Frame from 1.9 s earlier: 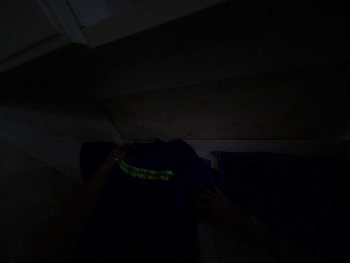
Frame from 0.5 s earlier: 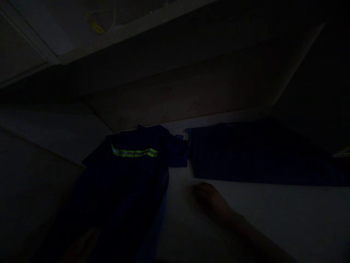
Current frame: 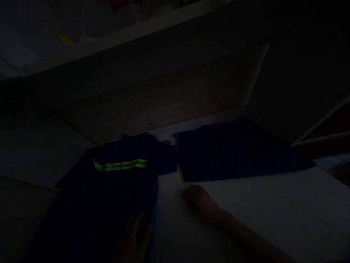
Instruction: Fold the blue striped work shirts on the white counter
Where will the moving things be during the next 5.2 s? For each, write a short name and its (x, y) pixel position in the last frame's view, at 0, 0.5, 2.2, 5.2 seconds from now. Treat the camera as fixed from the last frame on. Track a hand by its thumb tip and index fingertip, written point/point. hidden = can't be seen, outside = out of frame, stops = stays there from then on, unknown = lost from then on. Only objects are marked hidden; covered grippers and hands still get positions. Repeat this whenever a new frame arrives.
navy striped work shirt with round chest logo: (230, 152) (225, 153) (240, 195) (95, 196)
left hand: (145, 225)/(143, 213) (177, 189)/(177, 183) (232, 259)/(238, 257) unknown
right hand: (187, 201)/(182, 200) (204, 172)/(201, 171) (349, 204)/outside (129, 149)/(118, 139)

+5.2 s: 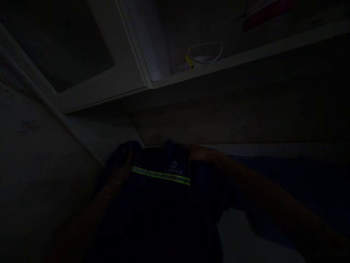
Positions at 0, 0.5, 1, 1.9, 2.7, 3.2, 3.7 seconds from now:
navy striped work shirt with round chest logo: (156, 205) (169, 174) (173, 188) (197, 180) stops
lighter blue work shirt with thin green stripe: (306, 186) (306, 186) (306, 186) outside (346, 209) outside outside
right hand: (190, 162)/(177, 148) (200, 149)/(198, 146) (219, 173)/(220, 172) (338, 187)/(330, 181) outside outside outside

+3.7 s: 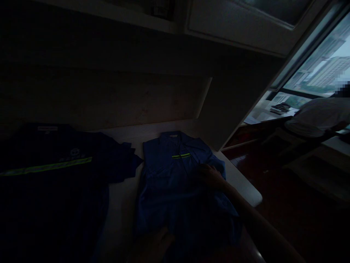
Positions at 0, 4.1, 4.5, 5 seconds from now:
lighter blue work shirt with thin green stripe: (183, 194) outside (37, 198) (47, 210)
left hand: outside/(175, 242) outside outside outside
right hand: (197, 175)/(196, 169) (41, 147)/(43, 150) (70, 133)/(61, 132) (105, 156)/(110, 152)

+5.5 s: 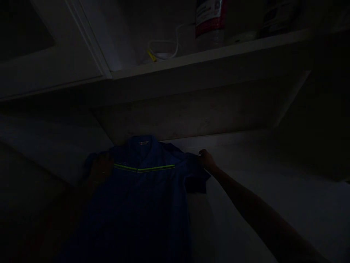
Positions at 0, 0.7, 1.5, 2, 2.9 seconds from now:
lighter blue work shirt with thin green stripe: (136, 201) (132, 211) stops
left hand: (111, 162)/(114, 158) outside outside (127, 253)/(129, 251) (128, 251)/(128, 253)
right hand: (197, 155)/(199, 152) outside outside (203, 230)/(201, 234) (201, 237)/(197, 239)

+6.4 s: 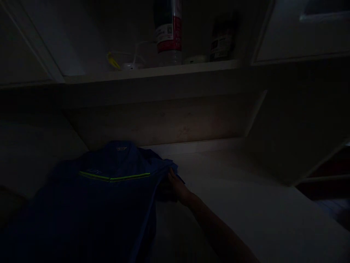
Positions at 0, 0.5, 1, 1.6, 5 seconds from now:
lighter blue work shirt with thin green stripe: (101, 208) (188, 212) (226, 213) (224, 216) (206, 206)
right hand: (168, 174)/(170, 168) (231, 154)/(233, 147) (248, 158)/(249, 145) (210, 241)/(199, 223) (243, 170)/(239, 162)

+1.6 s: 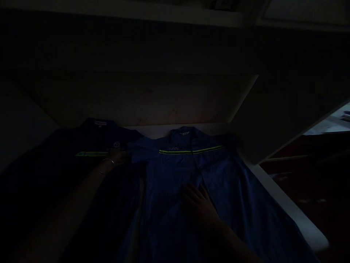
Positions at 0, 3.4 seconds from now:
lighter blue work shirt with thin green stripe: (200, 186) (186, 179)
left hand: (126, 149)/(126, 152) (167, 148)/(166, 146)
right hand: (186, 205)/(178, 193) (222, 150)/(220, 143)

